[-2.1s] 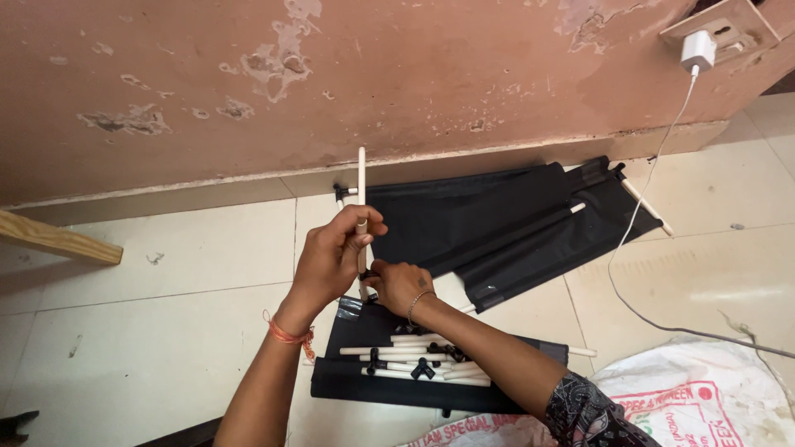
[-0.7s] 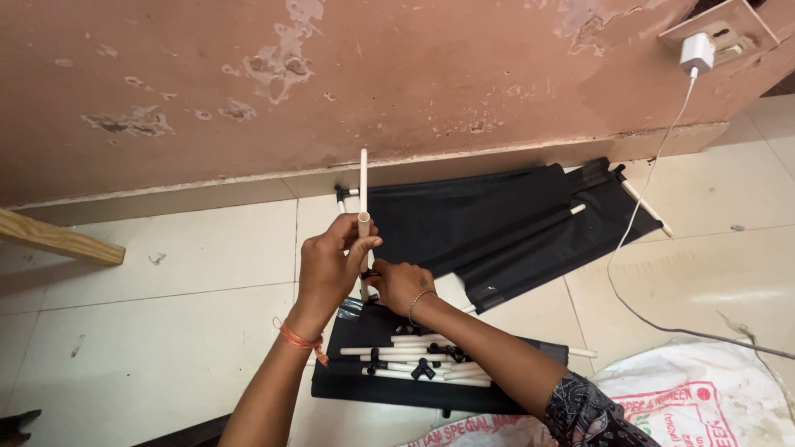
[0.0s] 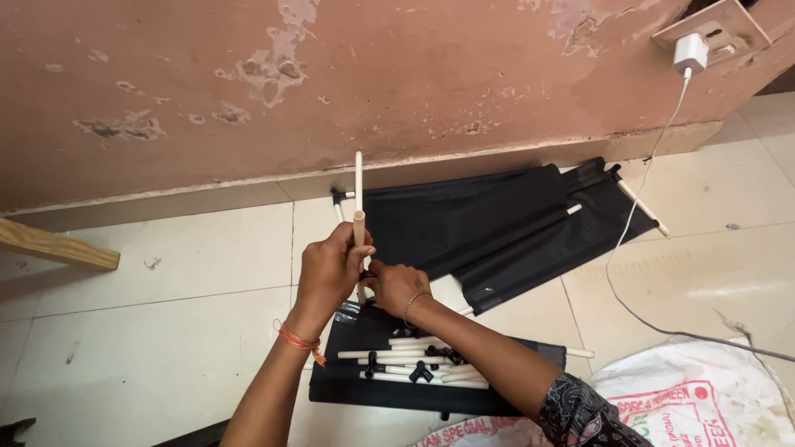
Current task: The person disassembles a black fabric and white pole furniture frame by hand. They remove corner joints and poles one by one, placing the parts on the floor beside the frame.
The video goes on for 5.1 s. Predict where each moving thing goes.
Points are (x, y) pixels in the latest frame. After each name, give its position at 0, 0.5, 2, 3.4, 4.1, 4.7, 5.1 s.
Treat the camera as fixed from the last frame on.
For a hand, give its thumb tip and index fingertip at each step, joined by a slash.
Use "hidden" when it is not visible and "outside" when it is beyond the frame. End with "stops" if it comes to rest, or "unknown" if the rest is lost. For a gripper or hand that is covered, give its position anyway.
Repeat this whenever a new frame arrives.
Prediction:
white pole: (359, 238) (356, 238) (349, 238) (439, 342) (434, 376) (442, 372) (442, 372)
left hand: (372, 244)/(365, 240) (368, 252)/(374, 246) (373, 256)/(350, 254) (382, 268)/(352, 240) (382, 273)/(354, 267) (382, 282)/(357, 274) (369, 278)/(356, 273)
right hand: (362, 280)/(371, 278) (361, 282)/(369, 280) (366, 282)/(372, 281) (428, 349)/(432, 344) (434, 371)/(429, 359) (363, 250)/(358, 240) (357, 273)/(347, 268)

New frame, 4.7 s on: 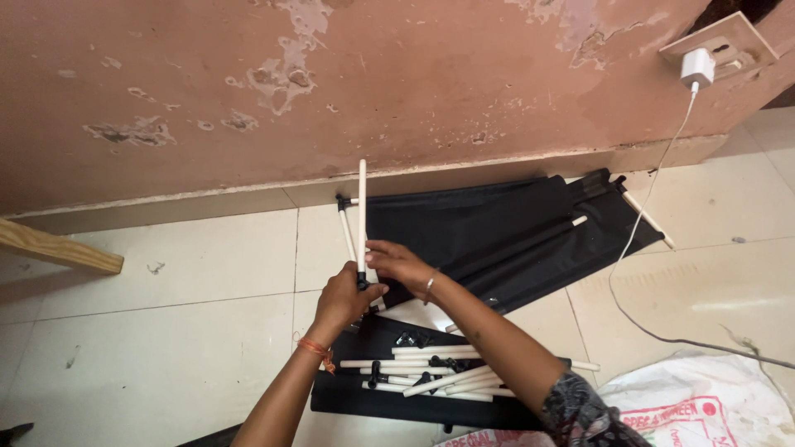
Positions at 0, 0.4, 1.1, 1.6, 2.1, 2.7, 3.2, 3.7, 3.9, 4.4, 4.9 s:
white pole: (361, 216) (357, 218) (363, 226) (368, 230) (366, 228) (364, 227) (366, 221) (439, 230) (452, 266) (472, 382) (474, 386)
black corner connector: (363, 282) (359, 282) (363, 298) (368, 304) (366, 302) (363, 301) (362, 300) hidden hidden hidden hidden
left hand: (387, 290)/(361, 281) (374, 285)/(361, 280) (364, 265)/(371, 260) (371, 260)/(376, 266) (372, 266)/(378, 263) (366, 265)/(371, 259) (368, 256)/(362, 253) (395, 262)/(395, 251) (403, 280)/(399, 259) (392, 292)/(391, 277) (390, 291)/(389, 278)
right hand: (368, 257)/(363, 247) (362, 281)/(352, 275) (363, 298)/(363, 279) (368, 309)/(358, 312) (363, 306)/(358, 309) (361, 305)/(357, 312) (360, 303)/(357, 311) (444, 218)/(426, 216) (437, 252)/(435, 263) (458, 398)/(453, 390) (451, 382)/(454, 372)

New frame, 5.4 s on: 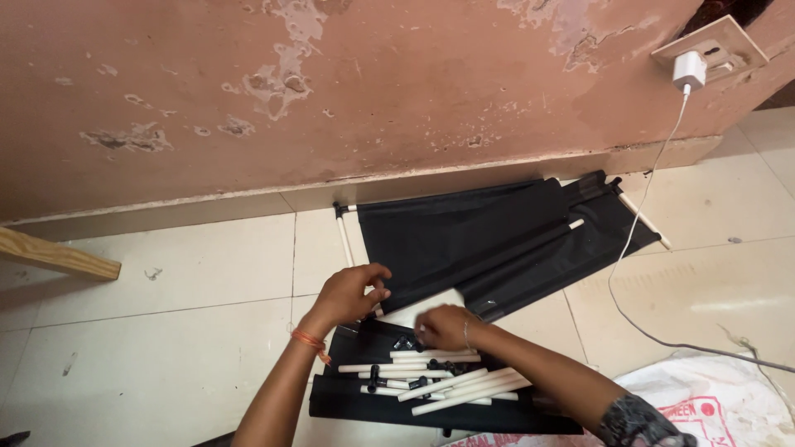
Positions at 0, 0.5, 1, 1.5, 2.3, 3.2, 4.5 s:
black corner connector: hidden (354, 302) (363, 290) (356, 285) (355, 293) (362, 286) (410, 344)
left hand: (389, 295)/(387, 279) (353, 320)/(374, 288) (365, 300)/(375, 284) (370, 286)/(358, 259) (353, 306)/(363, 278) (379, 295)/(363, 270) (412, 377)/(405, 364)
right hand: (422, 338)/(420, 336) (361, 317)/(354, 298) (361, 306)/(360, 307) (364, 298)/(361, 306) (360, 301)/(359, 301) (363, 308)/(366, 309) (426, 307)/(425, 308)

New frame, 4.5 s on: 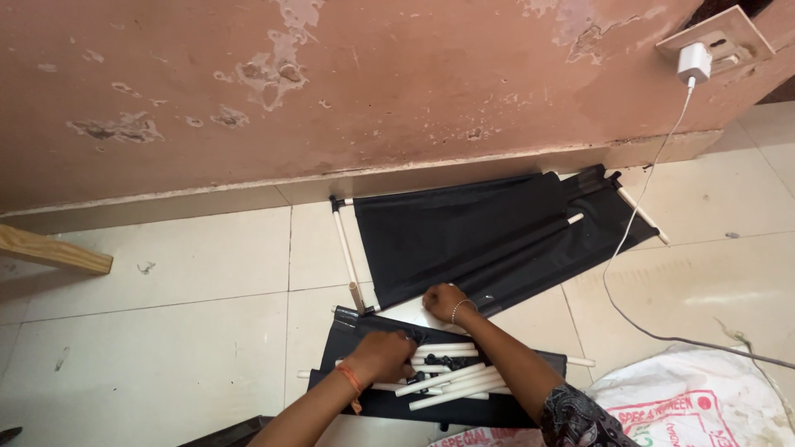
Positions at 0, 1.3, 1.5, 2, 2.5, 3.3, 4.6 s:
black corner connector: (410, 341) (392, 361) stops
white pole with red label and black connector: (356, 296) (351, 276) (346, 254) (358, 228) (358, 192) (348, 196) (341, 200)
black fabric panel with white rods: (452, 233) (454, 233) (451, 232) (450, 231) (471, 231) (495, 237) (495, 228)
white pole: (348, 255) (346, 241) (335, 238) hidden hidden hidden hidden
left hand: (412, 374)/(405, 361) (357, 279)/(355, 279) (352, 254)/(354, 260) (362, 250)/(362, 231) (386, 278)/(383, 250) (385, 273)/(384, 259) (381, 266)/(381, 256)
right hand: (426, 303)/(425, 304) (433, 290)/(428, 279) (413, 285)/(403, 267) (378, 305)/(376, 292) (390, 277)/(386, 263) (394, 272)/(391, 259) (390, 270)/(383, 257)

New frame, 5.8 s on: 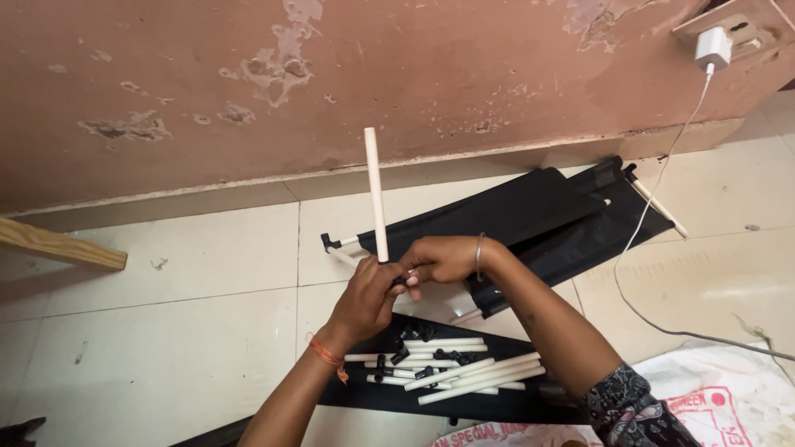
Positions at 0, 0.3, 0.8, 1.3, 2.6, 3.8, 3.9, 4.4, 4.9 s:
white pole with red label and black connector: (376, 199) (363, 201) (324, 200) (369, 218) (355, 282) (358, 337) (358, 351) (328, 306) (307, 283)
white pole: (344, 258) (339, 257) hidden hidden (374, 264) (379, 252) (379, 252) (369, 249) (378, 252)
left hand: (403, 288)/(403, 273) (392, 282)/(392, 269) (367, 271)/(361, 249) (386, 293)/(374, 245) (429, 294)/(420, 293) (416, 294)/(413, 291) (416, 290)/(412, 292) (397, 269)/(393, 267) (400, 272)/(391, 223)
right hand: (406, 284)/(404, 290) (402, 280)/(397, 275) (414, 286)/(410, 276) (389, 295)/(395, 275) (409, 317)/(383, 286) (404, 308)/(419, 320) (404, 310)/(416, 322) (409, 303)/(408, 269) (395, 277)/(383, 261)

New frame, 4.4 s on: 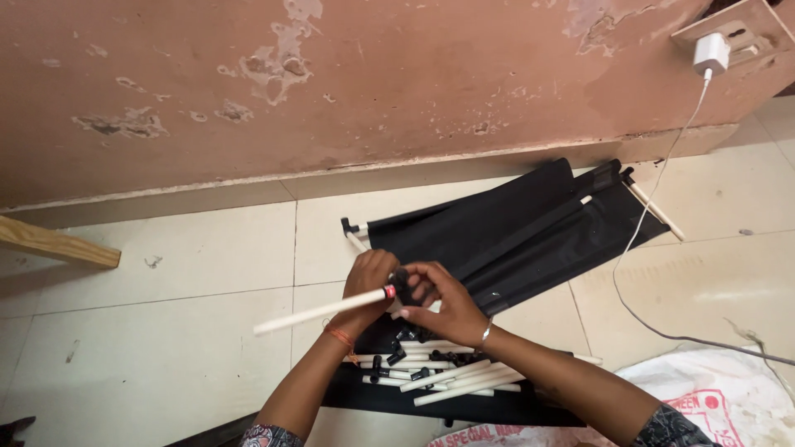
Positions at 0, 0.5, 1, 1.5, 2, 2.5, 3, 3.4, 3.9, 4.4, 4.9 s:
white pole with red label and black connector: (325, 310) (305, 287) (322, 248) (343, 241) (385, 215) (354, 215) (335, 220) (356, 305) (402, 329) stops
black fabric panel with white rods: (470, 228) (483, 233) (487, 232) (477, 233) (481, 235) (476, 233) (474, 235) (477, 233) (479, 233) (491, 232) (490, 239)
white pole: (368, 253) (377, 256) (386, 259) hidden hidden hidden (391, 273) (395, 270) (396, 273) (395, 254) (367, 185)
left hand: (396, 273)/(392, 272) (399, 277)/(391, 228) (329, 240)/(320, 220) (336, 232)/(300, 215) (401, 244)/(385, 211) (369, 233)/(365, 214) (352, 239)/(347, 226) (366, 320)/(357, 306) (394, 332)/(385, 315) (383, 287)/(380, 267) (380, 261)/(387, 265)
right hand: (407, 309)/(407, 274) (394, 281)/(382, 265) (391, 248)/(385, 247) (369, 287)/(393, 287) (364, 294)/(369, 279) (353, 295)/(359, 283) (369, 281)/(382, 284) (375, 279)/(396, 280) (371, 280)/(395, 282) (371, 235)/(387, 255) (397, 284)/(394, 271)

